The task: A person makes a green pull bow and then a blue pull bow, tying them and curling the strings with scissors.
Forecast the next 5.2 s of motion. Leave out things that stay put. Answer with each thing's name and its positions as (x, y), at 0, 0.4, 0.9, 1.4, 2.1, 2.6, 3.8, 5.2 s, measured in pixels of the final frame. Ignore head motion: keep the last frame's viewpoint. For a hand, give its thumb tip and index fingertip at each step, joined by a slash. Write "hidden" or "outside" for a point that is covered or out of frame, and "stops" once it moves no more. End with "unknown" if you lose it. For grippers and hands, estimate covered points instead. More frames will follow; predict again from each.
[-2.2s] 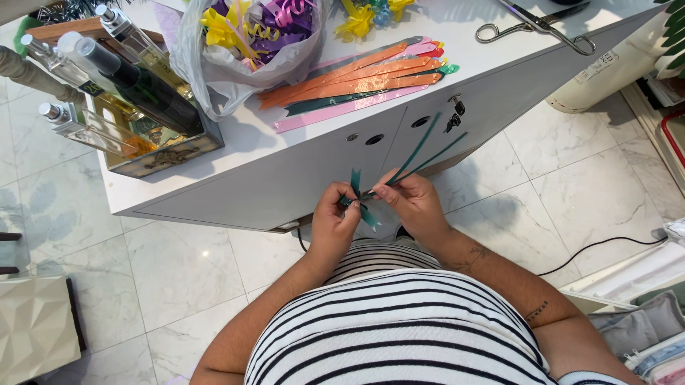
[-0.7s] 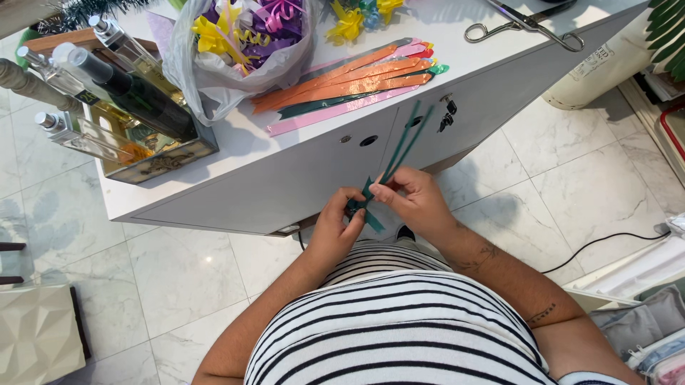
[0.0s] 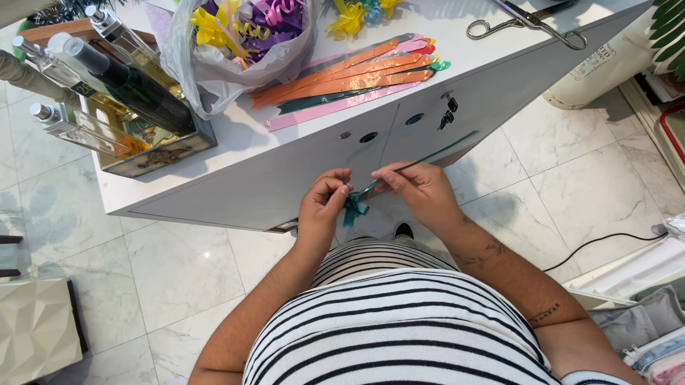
dark green pull bow: (354, 203) (353, 196) (353, 195) (354, 194) (369, 185) (361, 198) (410, 97) (422, 114)
left hand: (345, 187)/(351, 191) (335, 183)/(337, 188) (334, 183)/(332, 187) (332, 181)/(332, 180) (357, 222)/(356, 217) (339, 190)/(349, 174) (405, 96)/(397, 91) (425, 116)/(413, 108)
right hand: (384, 173)/(376, 178) (390, 185)/(382, 205) (388, 187)/(382, 208) (393, 186)/(389, 209) (377, 183)/(374, 177) (371, 197)/(368, 190) (540, 139)/(502, 125) (500, 51)/(504, 25)

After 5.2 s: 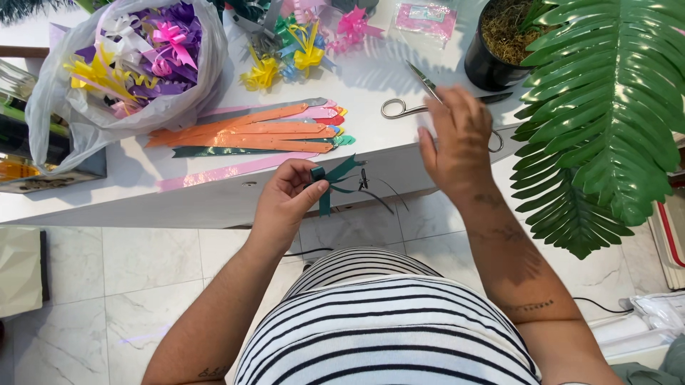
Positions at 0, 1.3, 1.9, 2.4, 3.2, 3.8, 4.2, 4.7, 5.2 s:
dark green pull bow: (324, 179) (281, 205) (251, 226) (245, 236) (245, 244) (253, 246) (252, 247) (246, 246) (238, 236)
silver metal scissors: (445, 104) (341, 219) (285, 241) (256, 250) (240, 259) (242, 263) (238, 265) (239, 265) (262, 263)
left hand: (325, 182)/(317, 170) (271, 204)/(257, 205) (228, 228)/(216, 228) (224, 245)/(211, 242) (223, 259)/(212, 255) (231, 265)/(236, 257) (218, 259)/(223, 261) (215, 254)/(218, 254) (207, 240)/(209, 239)
right hand: (421, 127)/(428, 102) (336, 223)/(335, 217) (282, 242)/(283, 237) (241, 257)/(259, 243) (227, 262)/(243, 256) (231, 263)/(243, 259) (236, 260)/(239, 253) (248, 252)/(244, 260) (276, 247)/(267, 260)

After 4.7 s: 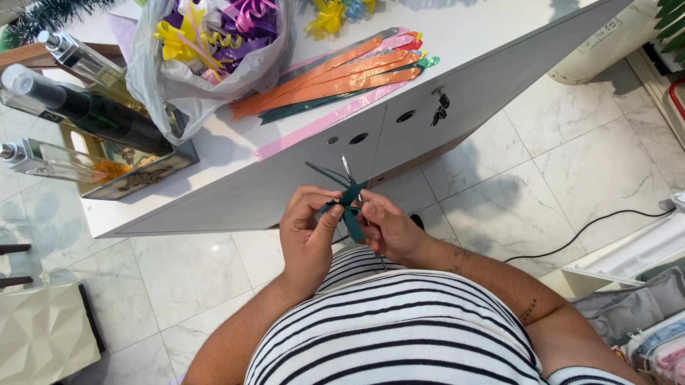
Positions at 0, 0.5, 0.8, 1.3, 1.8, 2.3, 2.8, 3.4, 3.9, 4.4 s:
dark green pull bow: (346, 203) (334, 196) (320, 189) (272, 178) (260, 160) (312, 141) (378, 66) outside outside outside
silver metal scissors: (364, 210) (381, 205) (393, 204) (421, 197) (503, 146) (462, 146) (483, 91) (474, 24) (473, 1) outside
left hand: (339, 204)/(339, 204) (327, 192)/(326, 193) (313, 184)/(312, 189) (264, 173)/(267, 180) (247, 156)/(244, 158) (295, 133)/(320, 134) (343, 59)/(380, 69) outside outside (320, 87)/(327, 80)
right hand: (365, 197)/(353, 213) (387, 189)/(375, 209) (403, 183)/(388, 206) (437, 169)/(416, 195) (540, 122)/(501, 145) (452, 145)/(452, 142) (479, 88)/(461, 86) (459, 20)/(450, 6) (461, 12)/outside (460, 11)/outside

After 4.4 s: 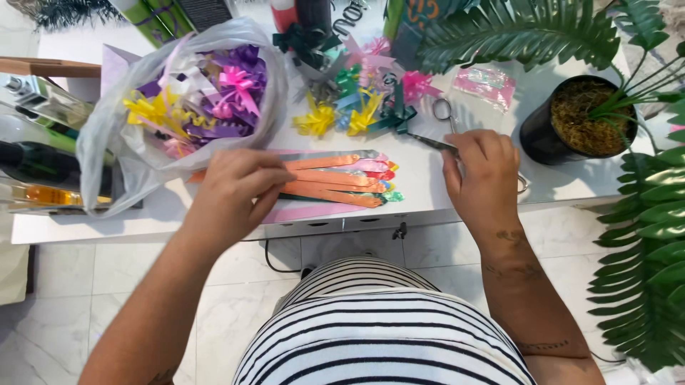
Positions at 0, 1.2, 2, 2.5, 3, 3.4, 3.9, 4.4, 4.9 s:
orange pull bow ribbon: hidden (303, 183) (277, 252) (342, 264) (381, 284) (383, 292) (390, 293) (398, 291) (392, 288)
left hand: (281, 185)/(289, 182) (279, 220)/(285, 197) (286, 236)/(296, 237) (361, 250)/(357, 246) (385, 263)/(388, 255) (376, 272)/(379, 266) (381, 270)/(369, 261) (390, 295)/(387, 276) (390, 300)/(391, 277)
right hand: (447, 154)/(448, 141) (362, 201)/(363, 205) (326, 261)/(324, 245) (355, 243)/(355, 237) (395, 261)/(393, 259) (398, 291)/(396, 287) (401, 324)/(399, 332) (417, 307)/(420, 302) (397, 300)/(401, 291)

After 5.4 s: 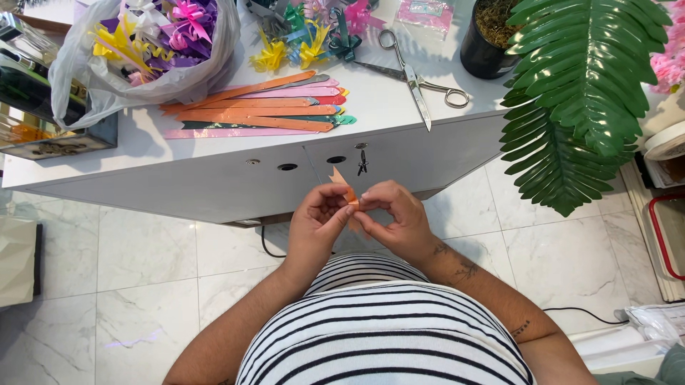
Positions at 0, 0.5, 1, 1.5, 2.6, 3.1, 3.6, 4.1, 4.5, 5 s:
orange pull bow ribbon: (352, 200) (351, 201) (345, 204) (336, 210) (253, 198) (249, 201) (256, 210) (272, 226) (266, 227) (264, 235)
left hand: (355, 207)/(349, 188) (352, 212)/(350, 194) (342, 212)/(345, 200) (333, 205)/(331, 200) (258, 194)/(252, 190) (252, 193)/(248, 189) (259, 205)/(259, 196) (280, 220)/(285, 215) (272, 219)/(271, 218) (272, 230)/(265, 230)
right hand: (357, 215)/(364, 197) (354, 208)/(355, 195) (352, 208)/(345, 206) (338, 202)/(330, 199) (250, 185)/(247, 179) (234, 184)/(233, 181) (244, 177)/(236, 177) (265, 165)/(255, 159) (286, 146)/(284, 142) (346, 111)/(347, 108)

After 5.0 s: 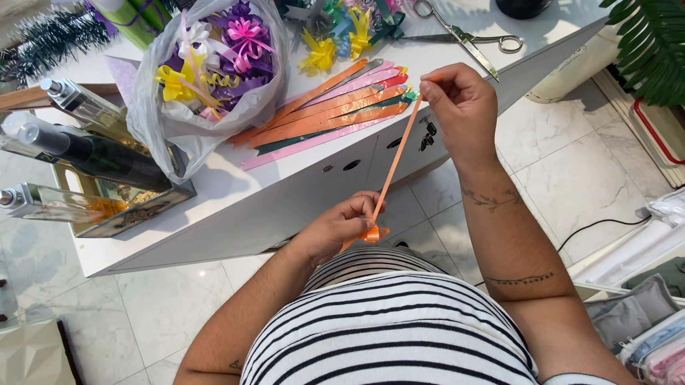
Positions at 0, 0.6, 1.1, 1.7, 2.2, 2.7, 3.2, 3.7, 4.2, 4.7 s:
orange pull bow ribbon: (372, 231) (379, 230) (390, 224) (403, 225) (441, 205) (471, 188) (421, 146) (430, 130) (448, 119) (451, 125)
left hand: (373, 225)/(367, 227) (378, 223)/(369, 228) (394, 229)/(388, 229) (402, 225)/(397, 224) (440, 204)/(441, 180) (471, 184)/(461, 169) (411, 148)/(403, 132) (421, 145)/(412, 124) (431, 139)/(441, 117) (424, 135)/(446, 126)
right hand: (423, 82)/(423, 78) (460, 81)/(463, 78) (512, 97)/(516, 94) (404, 215)/(405, 206) (453, 174)/(449, 167) (481, 141)/(477, 138) (435, 160)/(437, 155) (432, 160)/(433, 160) (439, 156)/(437, 156) (442, 159)/(441, 157)

